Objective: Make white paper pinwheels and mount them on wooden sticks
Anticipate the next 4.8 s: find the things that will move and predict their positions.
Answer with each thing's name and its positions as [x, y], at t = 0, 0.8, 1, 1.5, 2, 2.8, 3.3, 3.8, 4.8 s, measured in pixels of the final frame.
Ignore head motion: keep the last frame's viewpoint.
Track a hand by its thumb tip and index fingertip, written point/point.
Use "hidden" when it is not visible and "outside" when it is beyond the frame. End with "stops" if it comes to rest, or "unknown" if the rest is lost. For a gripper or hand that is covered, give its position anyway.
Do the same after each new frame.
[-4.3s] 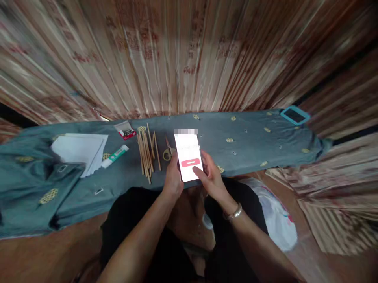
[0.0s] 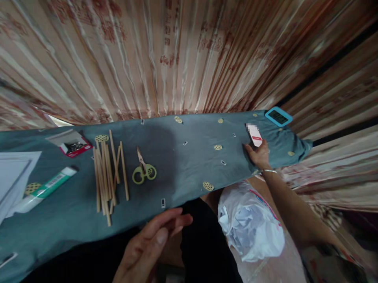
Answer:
bunch of wooden sticks: [108, 175] [108, 175] [108, 175] [105, 170] [104, 172] [103, 170] [102, 169] [104, 169] [85, 169]
left hand: [164, 223]/[178, 211] [146, 205]/[135, 175] [139, 200]/[125, 171] [135, 203]/[123, 175] [133, 192]/[113, 166] [135, 202]/[127, 177] [131, 196]/[127, 177] [131, 197]/[127, 176] [124, 192]/[121, 172]
right hand: [244, 144]/[261, 140] [190, 163]/[187, 153] [148, 154]/[143, 143] [112, 143]/[109, 146] [126, 159]/[124, 156] [112, 149]/[100, 145] [109, 154]/[101, 156] [121, 157]/[112, 154] [94, 165]/[91, 162]

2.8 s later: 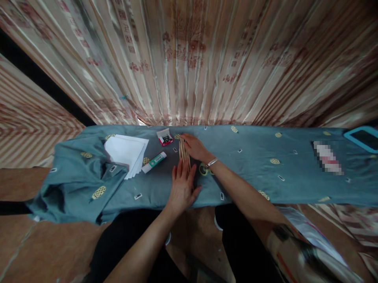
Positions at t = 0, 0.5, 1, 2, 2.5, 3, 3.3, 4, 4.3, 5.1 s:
bunch of wooden sticks: [184, 156] [182, 155] [184, 155] [177, 152] [179, 155] [177, 157] [175, 158] [173, 163] stops
square white paper sheet: [128, 151] [128, 151] [128, 151] [128, 151] [125, 153] [112, 152] [125, 152] [129, 151] [128, 150] [126, 148]
left hand: [199, 186]/[196, 165] [196, 180]/[194, 165] [196, 181]/[194, 165] [192, 176]/[192, 160] [199, 182]/[202, 170] unknown
right hand: [185, 143]/[178, 139] [183, 146]/[176, 147] [193, 149]/[185, 146] [179, 151]/[176, 149] [134, 148]/[134, 152] [136, 167]/[134, 165] [132, 156]/[136, 137] [141, 139]/[145, 139] [142, 139]/[143, 142] [138, 136]/[139, 138]

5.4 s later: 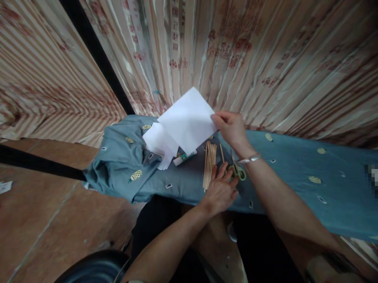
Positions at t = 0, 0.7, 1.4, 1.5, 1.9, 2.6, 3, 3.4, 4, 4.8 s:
bunch of wooden sticks: [210, 163] [216, 155] [210, 161] stops
square white paper sheet: [188, 121] [271, 174] [271, 178] [272, 181] [268, 175] [252, 170] [251, 171] [255, 171] [260, 172] [264, 178]
left hand: [236, 191]/[238, 179] [226, 178]/[231, 172] [253, 196]/[253, 182] [254, 197]/[254, 189] [254, 187]/[254, 182] [255, 210]/[258, 188] [255, 210]/[255, 187] [256, 210]/[253, 186] [254, 210]/[253, 187] [256, 204]/[253, 185]
right hand: [211, 117]/[210, 123] [294, 177]/[285, 174] [284, 199]/[274, 192] [283, 200]/[273, 194] [277, 180]/[271, 179] [251, 164]/[248, 162] [250, 164]/[248, 161] [252, 175]/[258, 160] [285, 173]/[278, 164] [280, 187]/[277, 186]

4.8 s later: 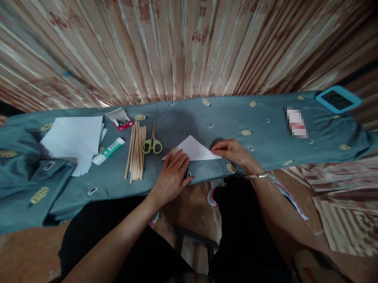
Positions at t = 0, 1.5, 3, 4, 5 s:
square white paper sheet: [192, 150] [192, 161] [188, 162] [193, 158] [195, 158]
left hand: [192, 177]/[189, 159] [195, 190]/[197, 171] [195, 190]/[190, 164] [193, 186]/[189, 165] [190, 182]/[189, 165]
right hand: [211, 153]/[211, 153] [186, 153]/[184, 154] [179, 152]/[179, 154] [203, 176]/[192, 169] [212, 161]/[207, 151]

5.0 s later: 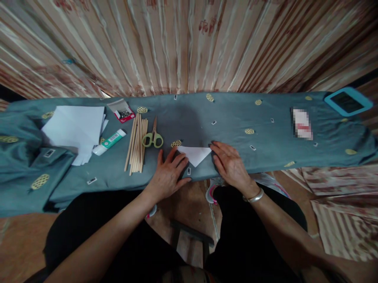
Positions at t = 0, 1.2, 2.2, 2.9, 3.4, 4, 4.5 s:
square white paper sheet: [195, 154] [176, 146] [176, 148] [192, 147] [181, 144] [183, 159] [188, 158]
left hand: [189, 177]/[189, 161] [176, 145]/[179, 146] [178, 144]/[178, 142] [188, 155]/[170, 130] [166, 145]/[157, 130] [173, 162]/[181, 157] [173, 166]/[179, 165]
right hand: [213, 157]/[208, 147] [195, 153]/[192, 151] [195, 152]/[193, 143] [200, 141]/[200, 144] [202, 136]/[204, 145] [187, 145]/[181, 141] [151, 140]/[151, 134]

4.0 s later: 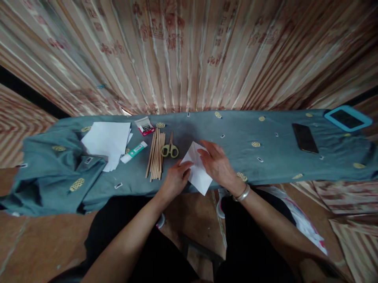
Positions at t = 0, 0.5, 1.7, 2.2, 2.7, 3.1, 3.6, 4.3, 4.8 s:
green-handled scissors: [171, 148] [166, 151] [210, 176] [206, 172] [204, 172] stops
square white paper sheet: [198, 167] [203, 167] [184, 134] [188, 136] [189, 136] [189, 136] [188, 135] [191, 138] [194, 139]
left hand: [189, 170]/[195, 166] [189, 174]/[194, 174] [181, 148]/[172, 132] [184, 150]/[176, 134] [183, 151]/[176, 135] [184, 151]/[177, 134] [184, 151]/[177, 134] [186, 153]/[180, 136] [188, 154]/[181, 137]
right hand: [202, 155]/[196, 152] [169, 150]/[169, 145] [208, 183]/[202, 177] [204, 180]/[198, 174] stops

